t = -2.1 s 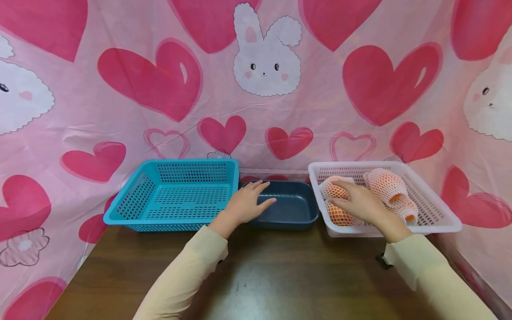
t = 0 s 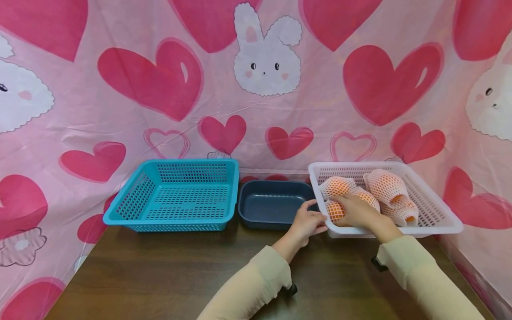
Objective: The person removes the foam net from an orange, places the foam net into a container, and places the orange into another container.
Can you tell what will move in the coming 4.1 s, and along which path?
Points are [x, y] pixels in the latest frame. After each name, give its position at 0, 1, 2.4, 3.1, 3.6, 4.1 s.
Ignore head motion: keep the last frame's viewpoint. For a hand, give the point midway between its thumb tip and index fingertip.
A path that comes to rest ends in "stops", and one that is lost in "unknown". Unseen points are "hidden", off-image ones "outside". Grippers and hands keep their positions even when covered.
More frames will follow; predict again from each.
orange: [337, 212] [337, 212] [343, 204] [339, 203] [325, 208] [308, 221]
white foam net: [336, 211] [336, 211] [341, 204] [337, 202] [322, 206] [306, 220]
left hand: [325, 210] [325, 210] [323, 215] [311, 223] [299, 227] [287, 234]
right hand: [333, 214] [333, 215] [340, 207] [334, 205] [320, 209] [302, 222]

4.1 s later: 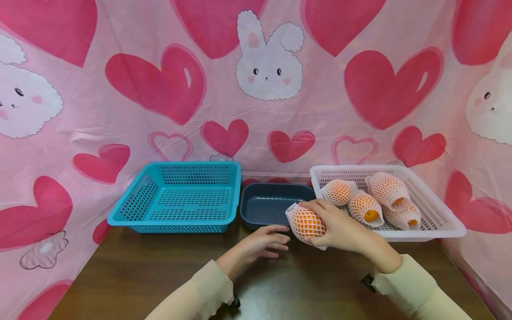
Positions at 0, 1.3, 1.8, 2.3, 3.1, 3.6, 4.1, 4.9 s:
orange: [309, 223] [287, 246] [289, 251] [291, 254] [289, 258] [286, 258] stops
white foam net: [306, 222] [284, 245] [287, 251] [289, 252] [288, 255] [286, 254] stops
left hand: [288, 236] [276, 242] [277, 242] [282, 244] [281, 245] [278, 240] [283, 245] [280, 242]
right hand: [303, 224] [280, 248] [281, 248] [284, 243] stops

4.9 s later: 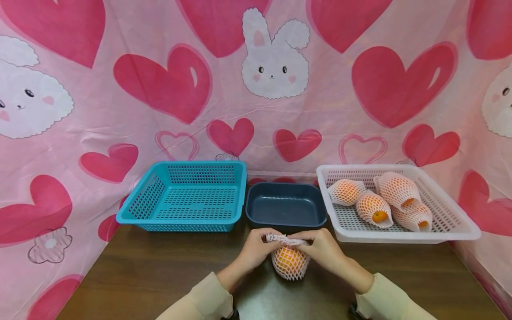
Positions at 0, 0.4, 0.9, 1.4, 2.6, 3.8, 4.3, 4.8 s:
orange: [290, 260] [292, 265] [291, 266] [287, 263] [274, 261] [272, 258] stops
white foam net: [290, 256] [291, 260] [291, 258] [287, 256] [276, 250] [274, 239] [274, 232] [281, 208]
left hand: [285, 242] [288, 246] [286, 255] [282, 250] [274, 252] [278, 248] [277, 247] [275, 252]
right hand: [289, 245] [288, 255] [290, 255] [289, 258] [284, 257] [277, 244] [279, 235] [286, 212]

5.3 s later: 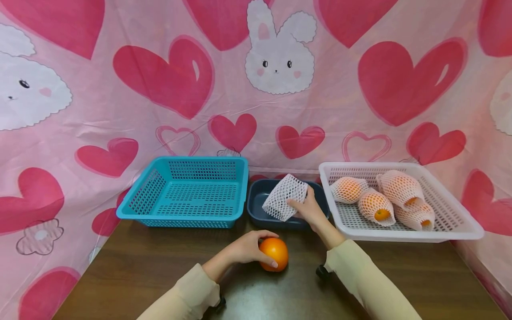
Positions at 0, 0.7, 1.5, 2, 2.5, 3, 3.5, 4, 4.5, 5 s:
orange: [273, 254] [273, 255] [274, 255] [274, 255] [271, 248] [262, 240] [246, 229] [226, 212] [211, 198] [188, 192]
white foam net: [285, 197] [285, 201] [283, 209] [281, 210] [282, 210] [281, 211] [290, 209] stops
left hand: [277, 251] [278, 252] [279, 251] [279, 251] [276, 244] [266, 235] [248, 224] [228, 206] [211, 192] [186, 186]
right hand: [297, 193] [287, 200] [289, 212] [289, 219] [290, 211] [281, 205] [262, 207] [246, 206] [243, 204] [243, 203]

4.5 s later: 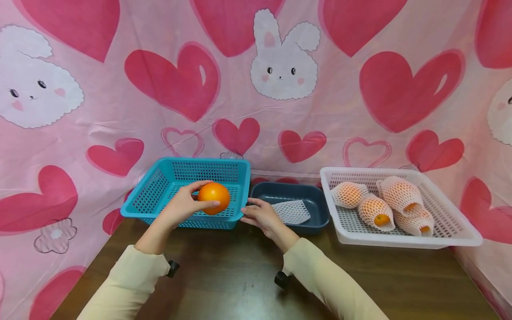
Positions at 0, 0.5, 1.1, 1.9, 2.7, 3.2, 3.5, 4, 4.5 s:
orange: [214, 198] [191, 192] [181, 193] [170, 201] [167, 203] [167, 204] [167, 204] [161, 205] [161, 205]
left hand: [214, 192] [189, 187] [179, 188] [165, 200] [161, 205] [163, 202] [162, 200] [167, 188] [182, 184]

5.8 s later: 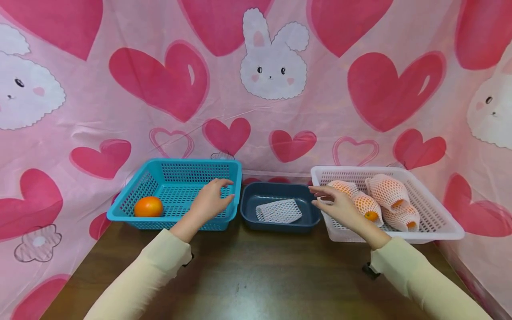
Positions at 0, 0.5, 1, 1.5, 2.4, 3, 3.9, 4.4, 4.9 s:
orange in foam net: [388, 191] [388, 191] [388, 191] [384, 190] [385, 189] [385, 189] [385, 187] [371, 189] [349, 197]
left hand: [233, 191] [261, 195] [284, 205] [304, 216] [327, 217] stops
right hand: [313, 196] [347, 188] [378, 182] [390, 183] [389, 185] [390, 186] [389, 185] [375, 189] [352, 198]

